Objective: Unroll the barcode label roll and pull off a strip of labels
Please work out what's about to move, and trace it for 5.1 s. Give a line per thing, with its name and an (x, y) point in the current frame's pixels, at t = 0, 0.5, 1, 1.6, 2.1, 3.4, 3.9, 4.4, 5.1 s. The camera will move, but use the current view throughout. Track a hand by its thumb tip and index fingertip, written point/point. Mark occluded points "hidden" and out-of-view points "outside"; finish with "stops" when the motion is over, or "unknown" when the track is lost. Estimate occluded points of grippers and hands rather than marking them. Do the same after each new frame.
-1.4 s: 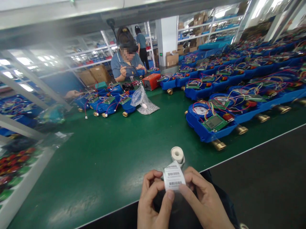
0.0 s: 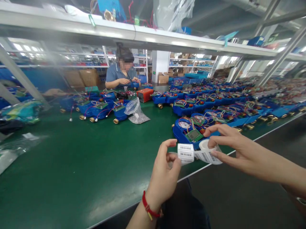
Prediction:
white barcode label roll with wide hollow core: (209, 150) (199, 128) (162, 124) (112, 161) (105, 173) (92, 193) (100, 188) (97, 191) (92, 196)
left hand: (179, 159)/(177, 143) (164, 150)/(165, 135) (164, 136)/(164, 130) (109, 165)/(114, 158) (87, 182)/(90, 179) (96, 200)/(97, 203) (107, 194)/(111, 189) (106, 189)/(110, 186) (104, 191)/(109, 189)
right hand: (211, 152)/(210, 152) (210, 137)/(207, 133) (163, 129)/(156, 130) (123, 163)/(116, 152) (112, 174)/(113, 172) (113, 189)/(116, 181) (115, 188)/(118, 186) (110, 188)/(114, 191) (108, 189)/(114, 192)

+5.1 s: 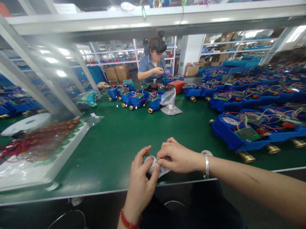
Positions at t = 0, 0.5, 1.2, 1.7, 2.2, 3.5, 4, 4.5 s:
white barcode label roll with wide hollow core: (151, 164) (150, 163) (151, 162) (150, 161) (152, 157) (148, 138) stops
left hand: (157, 164)/(160, 163) (157, 163)/(160, 166) (157, 162)/(160, 164) (159, 162)/(162, 162) (159, 161)/(160, 160) (180, 165)/(174, 158) unknown
right hand: (159, 163)/(164, 167) (157, 162)/(161, 167) (160, 163)/(164, 166) (160, 163)/(163, 163) (166, 168)/(168, 164) (179, 163)/(180, 160) unknown

